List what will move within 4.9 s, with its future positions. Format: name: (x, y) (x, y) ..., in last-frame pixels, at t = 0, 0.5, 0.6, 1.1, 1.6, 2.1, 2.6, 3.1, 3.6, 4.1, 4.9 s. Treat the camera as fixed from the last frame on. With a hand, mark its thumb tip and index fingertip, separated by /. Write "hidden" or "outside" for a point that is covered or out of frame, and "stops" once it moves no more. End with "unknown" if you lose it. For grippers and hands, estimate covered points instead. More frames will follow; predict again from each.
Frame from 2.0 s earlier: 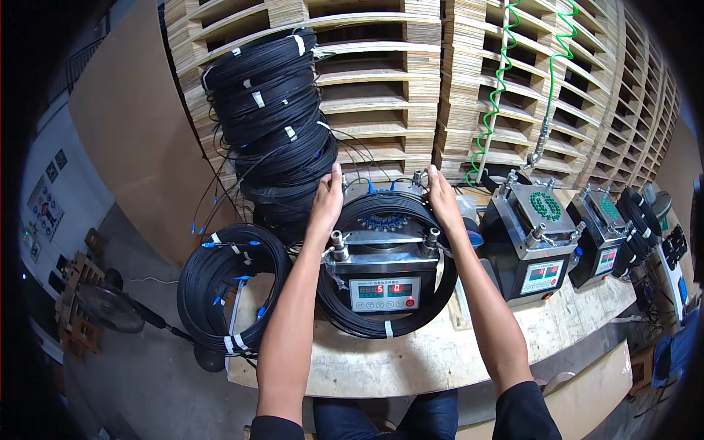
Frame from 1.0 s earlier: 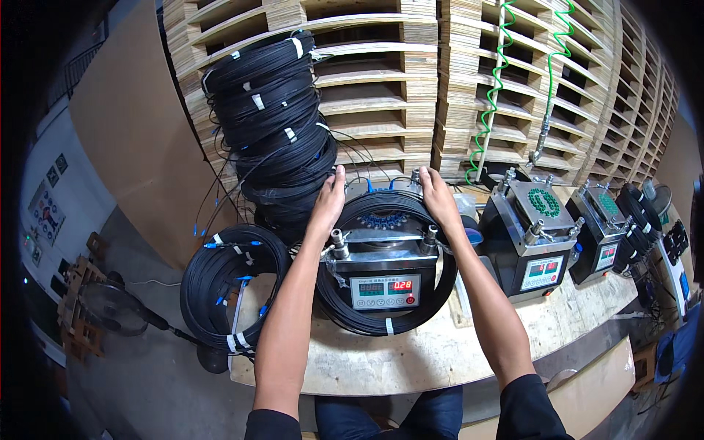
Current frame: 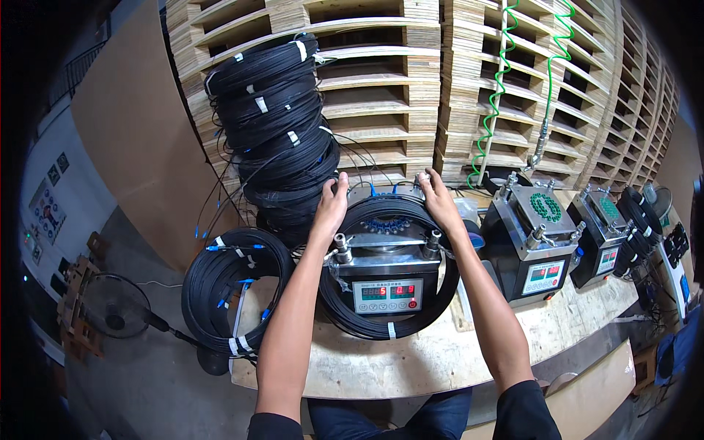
left hand: (343, 174)/(333, 182) (344, 175)/(335, 181) (344, 175)/(335, 182) (344, 175)/(335, 182) (344, 174)/(334, 182) (343, 175)/(334, 183) (341, 177)/(335, 186) (343, 181)/(336, 187) (343, 181)/(338, 188) (329, 187)/(318, 180) (337, 171)/(343, 177)
right hand: (421, 175)/(425, 169) (420, 175)/(425, 173) (421, 176)/(424, 172) (424, 174)/(426, 173) (427, 176)/(424, 174) (435, 171)/(427, 181) (418, 168)/(423, 183) (430, 174)/(425, 176) (404, 175)/(403, 176) (418, 169)/(418, 167) (420, 177)/(425, 169)

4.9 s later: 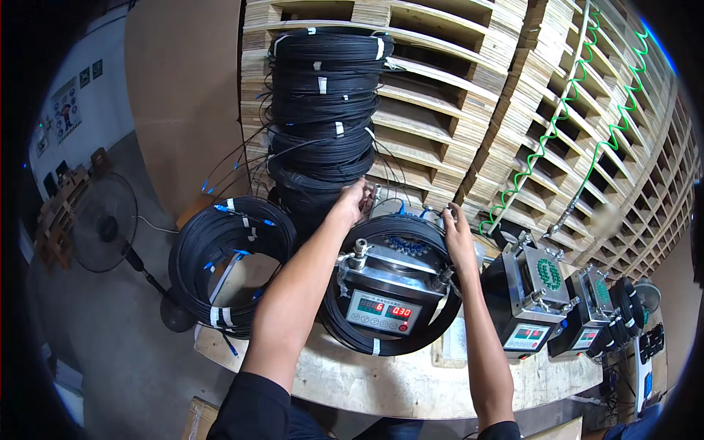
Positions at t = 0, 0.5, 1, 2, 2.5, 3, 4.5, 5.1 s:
left hand: (364, 177)/(368, 184) (374, 171)/(386, 192) (364, 174)/(364, 182) (378, 265)/(367, 261) (381, 264)/(367, 237) (381, 266)/(356, 221) (379, 269)/(352, 227) (376, 269)/(351, 228)
right hand: (445, 210)/(450, 204) (445, 210)/(451, 204) (449, 209)/(455, 202) (448, 215)/(450, 211) (466, 274)/(468, 278) (451, 287)/(458, 285) (417, 213)/(421, 203) (405, 212)/(413, 211)

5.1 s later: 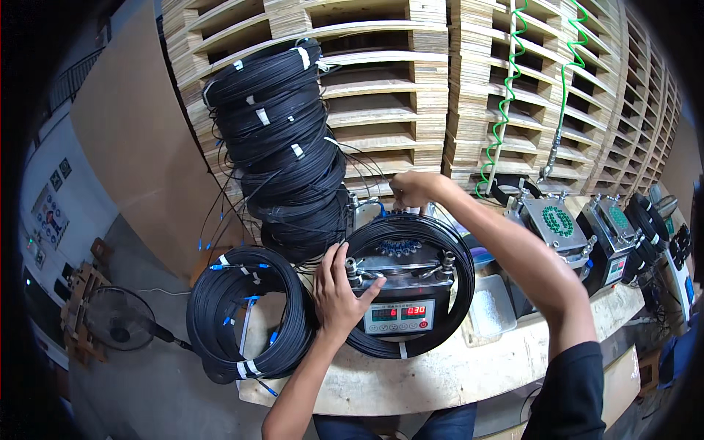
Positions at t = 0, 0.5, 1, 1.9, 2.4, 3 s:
left hand: (381, 278)/(344, 246) (388, 213)/(378, 205) (383, 208)/(374, 207) (391, 241)/(367, 184) (373, 238)/(371, 188) (369, 213)/(381, 178)
right hand: (396, 208)/(405, 203) (409, 201)/(421, 200) (411, 200)/(420, 200) (440, 200)/(429, 190) (427, 236)/(418, 200) (436, 211)/(429, 190)

